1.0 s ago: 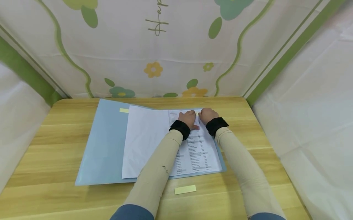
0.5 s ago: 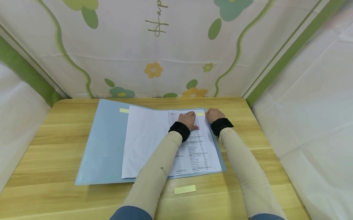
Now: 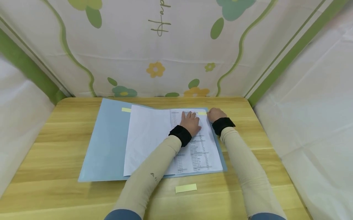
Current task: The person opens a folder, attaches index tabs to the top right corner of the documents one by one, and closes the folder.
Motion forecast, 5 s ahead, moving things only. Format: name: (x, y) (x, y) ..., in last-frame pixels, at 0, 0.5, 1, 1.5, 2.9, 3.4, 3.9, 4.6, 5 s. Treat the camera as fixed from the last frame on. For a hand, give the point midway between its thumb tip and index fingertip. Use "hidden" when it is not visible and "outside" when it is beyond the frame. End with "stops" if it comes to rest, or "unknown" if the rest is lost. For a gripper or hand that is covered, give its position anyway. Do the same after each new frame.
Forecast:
printed document page: (197, 143) (197, 143) (197, 143) (197, 143) (195, 140) (194, 139) (192, 132) (175, 127) (156, 138)
yellow index tab: (203, 114) (206, 112) (206, 112) (206, 112) (206, 112) (206, 112) (208, 106) (172, 85) (133, 103)
left hand: (200, 125) (202, 135) (201, 159) (202, 161) (203, 161) (204, 160) (198, 154) (172, 152) (143, 153)
right hand: (210, 115) (210, 118) (216, 143) (224, 162) (213, 146) (212, 139) (207, 137) (177, 127) (167, 132)

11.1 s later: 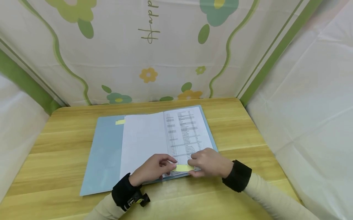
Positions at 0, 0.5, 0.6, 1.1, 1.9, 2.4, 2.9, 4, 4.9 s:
yellow index tab pad: (184, 168) (182, 162) (182, 161) (179, 157) (179, 157) (179, 156) (179, 156) (177, 160) (177, 159)
left hand: (176, 166) (174, 166) (174, 165) (172, 162) (173, 162) (172, 161) (173, 159) (183, 162) (176, 163)
right hand: (192, 172) (191, 164) (191, 164) (186, 157) (185, 157) (185, 155) (185, 156) (181, 161) (183, 161)

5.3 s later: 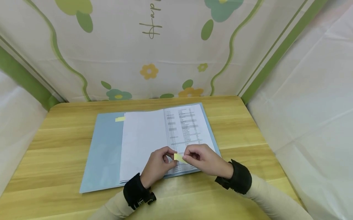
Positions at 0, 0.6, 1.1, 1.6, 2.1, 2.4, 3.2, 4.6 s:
yellow index tab pad: (178, 157) (178, 157) (169, 156) (176, 168) (181, 176) (184, 185) (184, 187) (180, 188)
yellow index tab: hidden (182, 159) (184, 156) (188, 150) (190, 153) (189, 154) (188, 150) (205, 107)
left hand: (177, 161) (175, 160) (174, 160) (180, 170) (184, 181) (186, 189) (184, 193) (190, 119)
right hand: (184, 162) (188, 162) (191, 157) (196, 152) (197, 155) (196, 155) (195, 152) (212, 107)

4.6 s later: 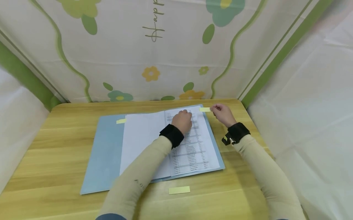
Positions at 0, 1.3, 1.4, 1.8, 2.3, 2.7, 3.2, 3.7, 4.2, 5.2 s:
yellow index tab: (205, 109) (203, 115) (203, 115) (202, 115) (201, 115) stops
left hand: (190, 121) (200, 124) (201, 125) (199, 126) (198, 126) (198, 125) (197, 126) (198, 124) (196, 124) (197, 127)
right hand: (212, 110) (206, 114) (206, 114) (206, 115) (206, 115) (206, 115) (207, 116) (207, 116) (202, 117) (205, 116)

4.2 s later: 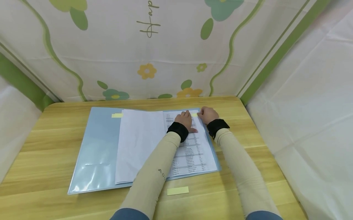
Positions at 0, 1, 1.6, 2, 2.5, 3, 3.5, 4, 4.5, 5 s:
yellow index tab: (195, 115) (197, 115) (194, 115) (196, 115) (195, 115) (196, 115) (196, 114) (197, 113) (200, 109) (200, 109)
left hand: (194, 123) (195, 126) (195, 124) (195, 125) (194, 125) (194, 126) (194, 125) (186, 122) (188, 130) (191, 150)
right hand: (201, 115) (204, 115) (198, 115) (203, 114) (200, 116) (202, 116) (203, 116) (207, 113) (208, 118) (206, 130)

